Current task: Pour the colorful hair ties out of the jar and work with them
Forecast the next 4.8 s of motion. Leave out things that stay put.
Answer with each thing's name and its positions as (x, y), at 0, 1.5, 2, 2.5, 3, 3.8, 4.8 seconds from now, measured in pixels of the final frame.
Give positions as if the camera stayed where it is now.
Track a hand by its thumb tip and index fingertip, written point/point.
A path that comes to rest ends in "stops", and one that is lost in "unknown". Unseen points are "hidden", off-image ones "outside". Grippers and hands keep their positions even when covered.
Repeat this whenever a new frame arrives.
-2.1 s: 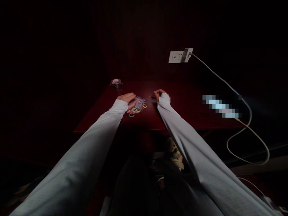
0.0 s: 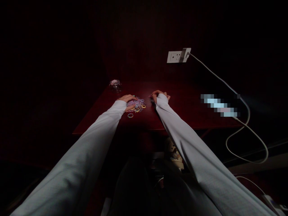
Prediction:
left hand: (135, 104)/(137, 100) (131, 98)/(132, 97) (131, 100)/(132, 101) (129, 97)/(129, 98) (120, 93)/(121, 95) (121, 93)/(123, 95) (127, 102)/(130, 101)
right hand: (152, 94)/(151, 96) (151, 95)/(149, 96) (151, 95)/(149, 97) (151, 96)/(149, 97) (142, 98)/(140, 96) (134, 104)/(132, 100) (136, 103)/(135, 99)

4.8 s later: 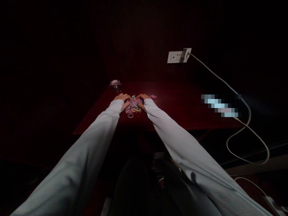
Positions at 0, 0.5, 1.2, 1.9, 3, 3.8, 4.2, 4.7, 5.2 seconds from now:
left hand: (128, 102)/(131, 102) (130, 104)/(132, 101) (128, 99)/(131, 99) (130, 105)/(132, 103) (131, 99)/(132, 95) (131, 98)/(131, 96) (132, 98)/(132, 97) (133, 100)/(133, 100) (133, 100)/(133, 99)

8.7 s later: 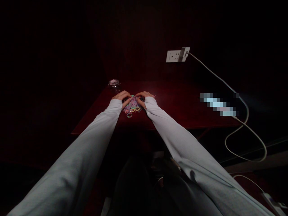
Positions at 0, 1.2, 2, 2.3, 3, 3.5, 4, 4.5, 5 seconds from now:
pink hair tie: hidden hidden hidden (137, 98) (138, 96) (148, 91) (151, 94) (151, 95) hidden
right hand: (136, 99)/(134, 96) (137, 100)/(136, 100) (139, 98)/(139, 98) (138, 98)/(137, 99) (138, 98)/(137, 98) (151, 93)/(149, 94) (154, 94)/(153, 96) (154, 95)/(153, 96) (140, 97)/(138, 96)

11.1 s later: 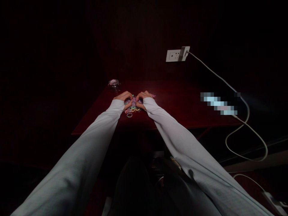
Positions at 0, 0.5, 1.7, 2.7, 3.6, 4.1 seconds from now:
left hand: (132, 101)/(132, 100) (132, 101)/(132, 101) (130, 99)/(130, 99) (127, 97)/(127, 96) (126, 96)/(125, 96) (125, 96)/(124, 96)

